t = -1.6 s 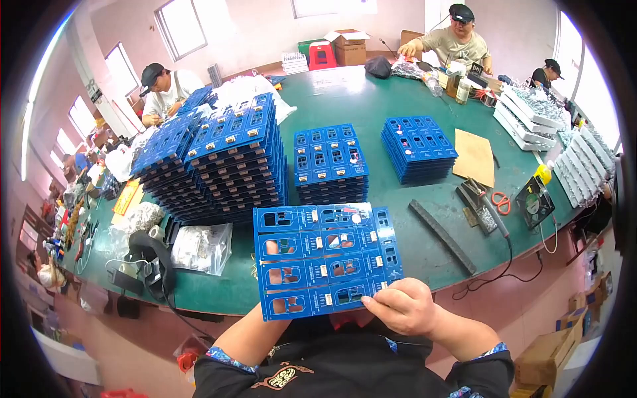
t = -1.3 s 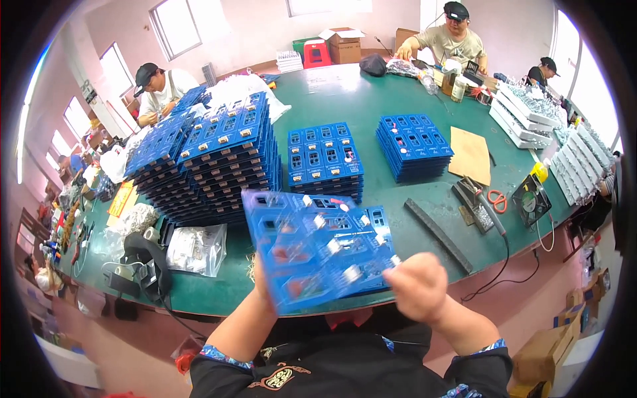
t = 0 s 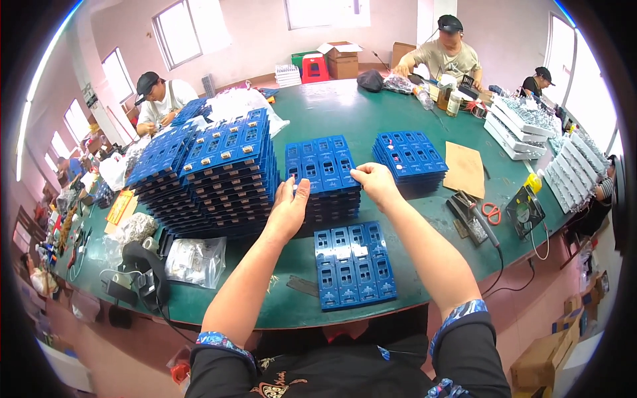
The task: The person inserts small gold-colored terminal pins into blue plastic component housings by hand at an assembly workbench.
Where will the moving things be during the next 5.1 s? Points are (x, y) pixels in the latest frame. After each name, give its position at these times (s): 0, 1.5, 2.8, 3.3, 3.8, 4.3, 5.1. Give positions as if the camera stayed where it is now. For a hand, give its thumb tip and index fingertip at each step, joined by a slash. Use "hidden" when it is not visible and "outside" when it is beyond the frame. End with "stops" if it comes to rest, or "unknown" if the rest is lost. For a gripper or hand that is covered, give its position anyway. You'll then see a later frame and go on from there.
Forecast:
handful of gold terminal pins: (333, 225) (267, 284) (252, 276) (234, 299) (232, 301) (245, 291) (284, 269)
left hand: (304, 182)/(289, 179) (237, 296)/(237, 291) (229, 259)/(252, 251) (209, 286)/(229, 280) (209, 289)/(227, 285) (224, 280)/(241, 273) (261, 252)/(287, 247)
right hand: (351, 173)/(354, 176) (271, 279)/(253, 279) (248, 273)/(240, 270) (273, 266)/(269, 259) (270, 281)/(266, 272) (270, 272)/(265, 268) (281, 269)/(275, 265)

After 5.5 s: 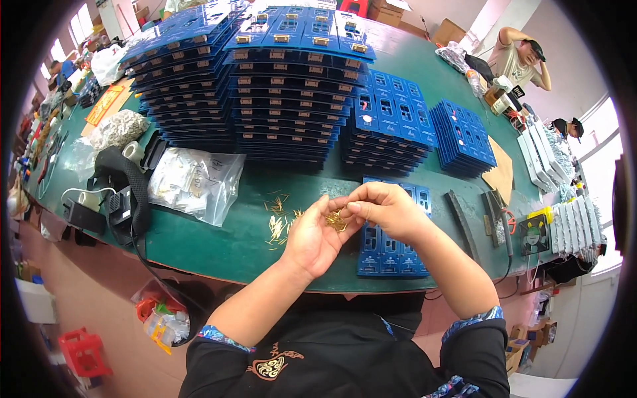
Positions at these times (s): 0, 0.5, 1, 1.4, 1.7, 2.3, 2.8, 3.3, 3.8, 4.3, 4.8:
handful of gold terminal pins: (335, 221) (353, 239) (338, 230) (335, 231) (333, 231) (331, 231) (332, 225) stops
left hand: (324, 196)/(349, 200) (354, 216)/(361, 221) (340, 213)/(349, 210) (338, 213)/(345, 212) (335, 209)/(344, 210) (332, 211)/(343, 210) (327, 203)/(345, 209) (323, 200)/(344, 208) unknown
right hand: (350, 207)/(343, 205) (367, 217)/(362, 216) (391, 194)/(392, 195) (380, 191)/(382, 190) (378, 194)/(381, 192) (381, 200)/(379, 194) (380, 202)/(380, 197) (383, 200)/(380, 192) (383, 201)/(380, 196) (377, 201)/(376, 195) (349, 231)/(347, 225)

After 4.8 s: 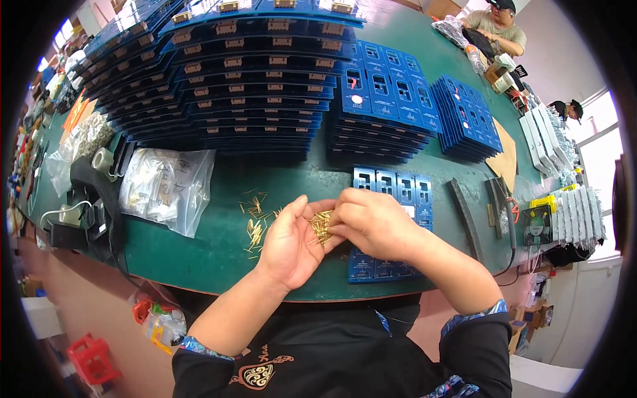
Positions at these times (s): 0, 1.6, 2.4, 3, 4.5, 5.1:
handful of gold terminal pins: (320, 226) (325, 241) (325, 243) (324, 243) (323, 237) (326, 237)
left hand: (301, 195)/(339, 202) (332, 216)/(336, 222) (333, 218)/(337, 223) (332, 217)/(337, 222) (327, 212)/(338, 213) (326, 212)/(344, 215)
right hand: (338, 232)/(335, 225) (365, 218)/(356, 209) (369, 184)/(371, 179) (373, 194)/(369, 185) (364, 185)/(367, 182) (362, 198)/(358, 188)

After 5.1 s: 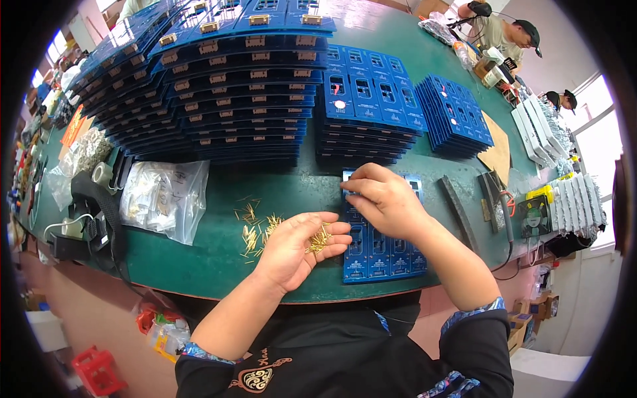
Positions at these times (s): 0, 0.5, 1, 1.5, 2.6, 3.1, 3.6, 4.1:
left hand: (317, 216)/(335, 218) (310, 209)/(336, 216) (309, 209)/(341, 218) (308, 208)/(342, 218) (327, 221)/(333, 230) (324, 218)/(326, 228) (324, 220)/(329, 227) (323, 219)/(331, 224)
right hand: (352, 200)/(348, 190) (341, 229)/(333, 217) (336, 236)/(328, 226) (337, 237)/(329, 229) (341, 225)/(343, 221) (362, 191)/(362, 190) (361, 191)/(364, 190) (365, 197)/(362, 190)

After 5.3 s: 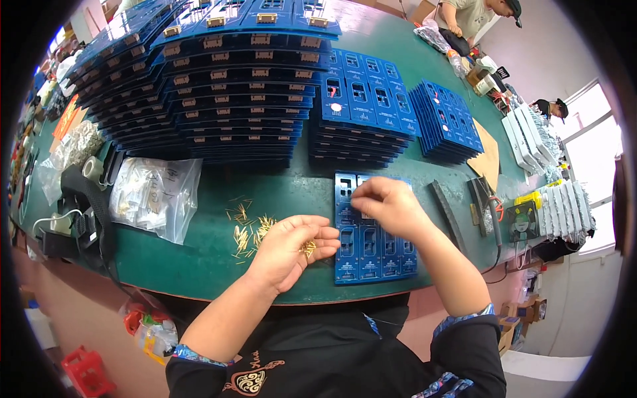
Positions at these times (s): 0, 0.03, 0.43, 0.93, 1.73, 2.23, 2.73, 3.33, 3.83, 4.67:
handful of gold terminal pins: (309, 248) (308, 247) (308, 245) (307, 244) (308, 245) (315, 253) (324, 241) (321, 241) (318, 244) (320, 247)
left hand: (320, 221)/(328, 225) (319, 221)/(327, 223) (315, 218)/(321, 219) (314, 220)/(321, 217) (314, 218)/(319, 221) (322, 225)/(331, 232) (331, 214)/(337, 219) stops
right hand: (357, 205)/(356, 199) (358, 200)/(357, 196) (348, 194)/(351, 191) (346, 195)/(348, 192) (351, 205)/(349, 198) (354, 213)/(356, 209) (378, 188)/(380, 188) (376, 193)/(377, 189) (380, 196)/(377, 188) (375, 188)/(378, 185)

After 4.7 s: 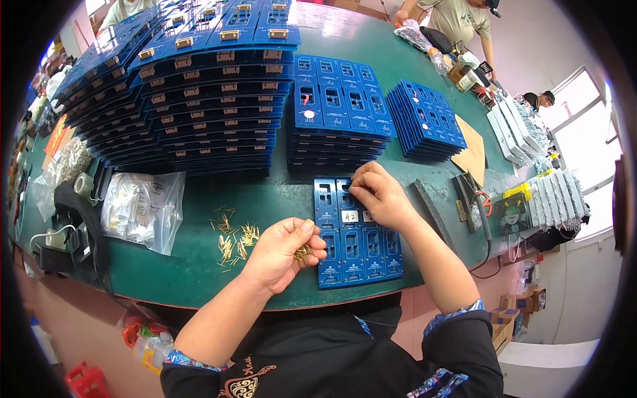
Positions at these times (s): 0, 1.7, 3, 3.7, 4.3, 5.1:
left hand: (309, 221)/(314, 232) (309, 223)/(314, 232) (306, 217)/(317, 232) (304, 215)/(318, 232) (298, 210)/(317, 232) (313, 223)/(319, 239)
right hand: (354, 191)/(358, 189) (351, 198)/(351, 195) (352, 191)/(355, 190) (348, 195)/(350, 192) (325, 228)/(323, 216) (324, 230)/(320, 221)

